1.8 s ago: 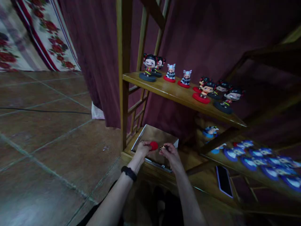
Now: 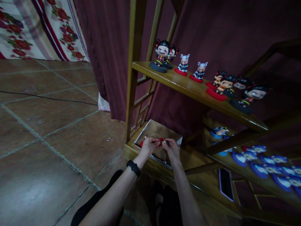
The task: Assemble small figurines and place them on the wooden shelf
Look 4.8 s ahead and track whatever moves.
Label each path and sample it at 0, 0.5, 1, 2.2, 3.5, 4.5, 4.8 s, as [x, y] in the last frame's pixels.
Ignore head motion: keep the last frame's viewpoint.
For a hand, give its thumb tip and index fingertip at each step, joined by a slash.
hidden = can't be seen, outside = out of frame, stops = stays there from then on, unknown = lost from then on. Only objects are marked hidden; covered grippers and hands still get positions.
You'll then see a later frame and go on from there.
small black-haired figurine: [165, 143] [163, 143] [163, 142] [161, 140] [160, 139] stops

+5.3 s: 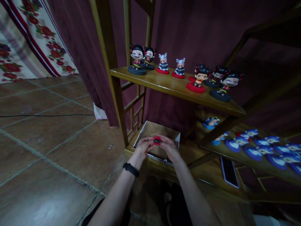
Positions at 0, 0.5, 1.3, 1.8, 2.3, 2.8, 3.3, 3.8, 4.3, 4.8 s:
small black-haired figurine: [156, 141] [156, 137] [157, 140] [157, 137] [160, 136] [160, 138] [163, 141] [165, 144] [164, 144] [162, 144]
left hand: [156, 140]/[155, 139] [154, 139]/[154, 138] [156, 140]/[155, 140] [155, 139]/[156, 138] [161, 143]/[160, 136] [159, 145]/[161, 137] [159, 147]/[164, 138] [160, 148]/[165, 140] [160, 149]/[165, 141] [158, 147]/[163, 139]
right hand: [159, 142]/[159, 136] [161, 140]/[159, 137] [160, 142]/[158, 139] [160, 141]/[160, 138] [161, 140]/[162, 138] [162, 141]/[163, 139] [163, 140]/[164, 139] [164, 140]/[163, 140] [164, 142]/[164, 140] [162, 140]/[161, 141]

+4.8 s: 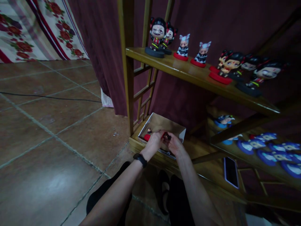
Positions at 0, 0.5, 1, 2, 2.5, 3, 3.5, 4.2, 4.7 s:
small black-haired figurine: [167, 137] [167, 134] [163, 131] [164, 132] [166, 134] hidden hidden hidden hidden
left hand: [163, 139]/[169, 132] [162, 136]/[165, 131] [163, 134]/[164, 131] [159, 135]/[163, 130] [161, 136]/[163, 131] [162, 138]/[166, 133] [165, 139]/[168, 132] stops
right hand: [167, 133]/[167, 133] [169, 132]/[166, 131] [163, 135]/[164, 133] [162, 135]/[164, 131] [162, 137]/[163, 131] [166, 136]/[165, 130] [168, 134]/[167, 131] stops

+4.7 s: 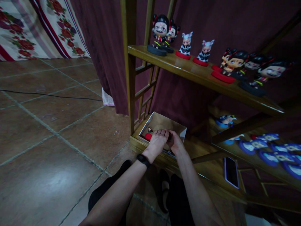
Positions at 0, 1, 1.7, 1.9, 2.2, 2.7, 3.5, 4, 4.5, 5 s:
left hand: [165, 138]/[169, 132] [165, 132]/[163, 131] [164, 132]/[163, 131] [165, 133]/[163, 131] [165, 132]/[163, 130] [163, 132]/[162, 130] [162, 132]/[162, 131] [163, 131]/[162, 132] [162, 131]/[162, 132] [160, 128]/[162, 132]

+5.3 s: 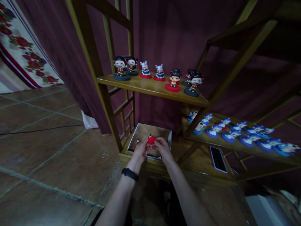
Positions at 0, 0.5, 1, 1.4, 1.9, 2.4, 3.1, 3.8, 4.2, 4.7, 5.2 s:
small black-haired figurine: [150, 136] [152, 141] [156, 141] [160, 140] [162, 140] [162, 140] [157, 138] [158, 139] [159, 140] [160, 139] [161, 141]
round red figurine base: [152, 140] [155, 146] [156, 146] [159, 145] stops
left hand: [148, 139]/[150, 142] [154, 146]/[152, 144] [154, 145]/[153, 143] [159, 145]/[157, 142] [160, 146]/[157, 142] [159, 145]/[156, 141] [157, 143]/[156, 141] [160, 146]/[157, 141] [160, 148]/[158, 141] stops
right hand: [155, 141]/[156, 140] [157, 144]/[157, 143] [159, 143]/[159, 141] [161, 143]/[160, 141] [162, 143]/[161, 142] [161, 143]/[161, 142] [163, 143]/[163, 141] [163, 143]/[163, 141] [162, 144]/[163, 142] stops

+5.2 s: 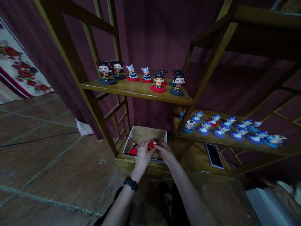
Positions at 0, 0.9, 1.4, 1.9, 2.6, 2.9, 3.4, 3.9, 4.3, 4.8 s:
small black-haired figurine: [155, 142] [154, 142] [153, 142] [151, 142] [152, 142] [150, 142] [150, 144] [145, 149] [156, 170] [163, 183]
round red figurine base: [151, 145] [151, 146] [151, 146] [150, 146] [150, 147] [150, 146] [150, 148] [145, 155] [153, 175] hidden
left hand: [154, 149]/[153, 141] [153, 149]/[153, 141] [153, 148]/[153, 142] [152, 148]/[151, 141] [153, 148]/[151, 142] [154, 149]/[152, 142] [154, 150]/[149, 144] [150, 156]/[145, 149] [154, 180]/[155, 166] [159, 198]/[162, 179]
right hand: [155, 146]/[157, 144] [154, 145]/[156, 144] [153, 145]/[156, 144] [154, 145]/[154, 143] [155, 145]/[155, 143] [156, 146]/[155, 143] [156, 146]/[155, 144] [152, 152]/[151, 150] [159, 177]/[159, 171] [163, 192]/[161, 179]

